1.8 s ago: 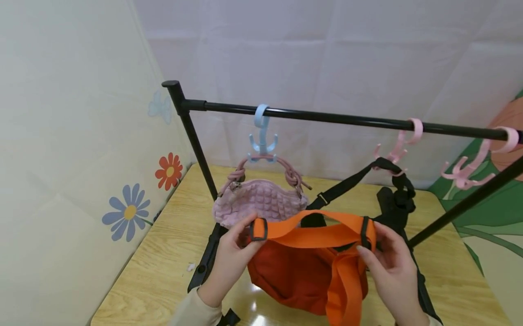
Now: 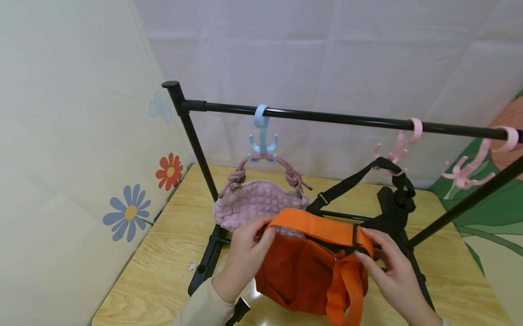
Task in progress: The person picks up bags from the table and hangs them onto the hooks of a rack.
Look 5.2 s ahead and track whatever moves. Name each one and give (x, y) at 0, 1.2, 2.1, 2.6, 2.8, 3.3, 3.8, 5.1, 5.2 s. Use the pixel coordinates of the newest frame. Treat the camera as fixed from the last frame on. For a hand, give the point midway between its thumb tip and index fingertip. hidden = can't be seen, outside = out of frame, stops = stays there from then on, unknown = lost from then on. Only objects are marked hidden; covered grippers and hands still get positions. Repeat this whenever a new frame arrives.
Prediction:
orange waist bag: (309, 270) (329, 281) (342, 282) (341, 285) (340, 284) (336, 285) (343, 285) (372, 282) (372, 280)
left hand: (279, 227) (306, 234) (316, 238) (314, 234) (314, 233) (313, 231) (318, 234) (344, 234) (346, 233)
right hand: (363, 243) (381, 241) (400, 238) (394, 255) (396, 259) (390, 263) (394, 256) (442, 241) (445, 240)

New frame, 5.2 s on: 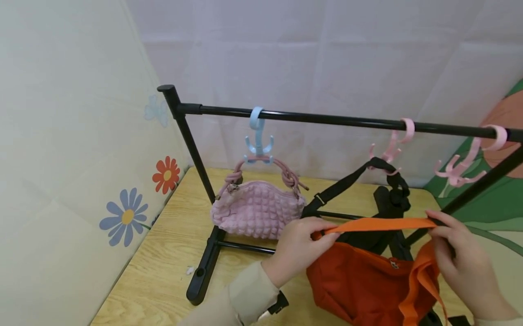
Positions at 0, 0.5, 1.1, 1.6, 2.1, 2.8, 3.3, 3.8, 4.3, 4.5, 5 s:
orange waist bag: (369, 279) (379, 278) (392, 278) (399, 276) (410, 273) (421, 263) (427, 262) (435, 255) (442, 261) (444, 263) (447, 264)
left hand: (343, 232) (349, 232) (360, 230) (365, 229) (373, 225) (383, 213) (392, 208) (401, 202) (404, 196) stops
right hand: (439, 238) (449, 229) (476, 225) (490, 212) (502, 202) outside outside outside (522, 165) (515, 164) (512, 170)

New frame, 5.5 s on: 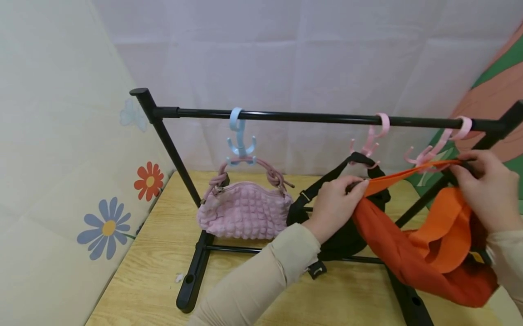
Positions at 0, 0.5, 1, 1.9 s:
orange waist bag: (425, 253) (423, 253) (403, 235) (396, 238)
left hand: (374, 181) (373, 191) (374, 209) (367, 211)
right hand: (467, 160) (463, 166) (452, 180) (437, 193)

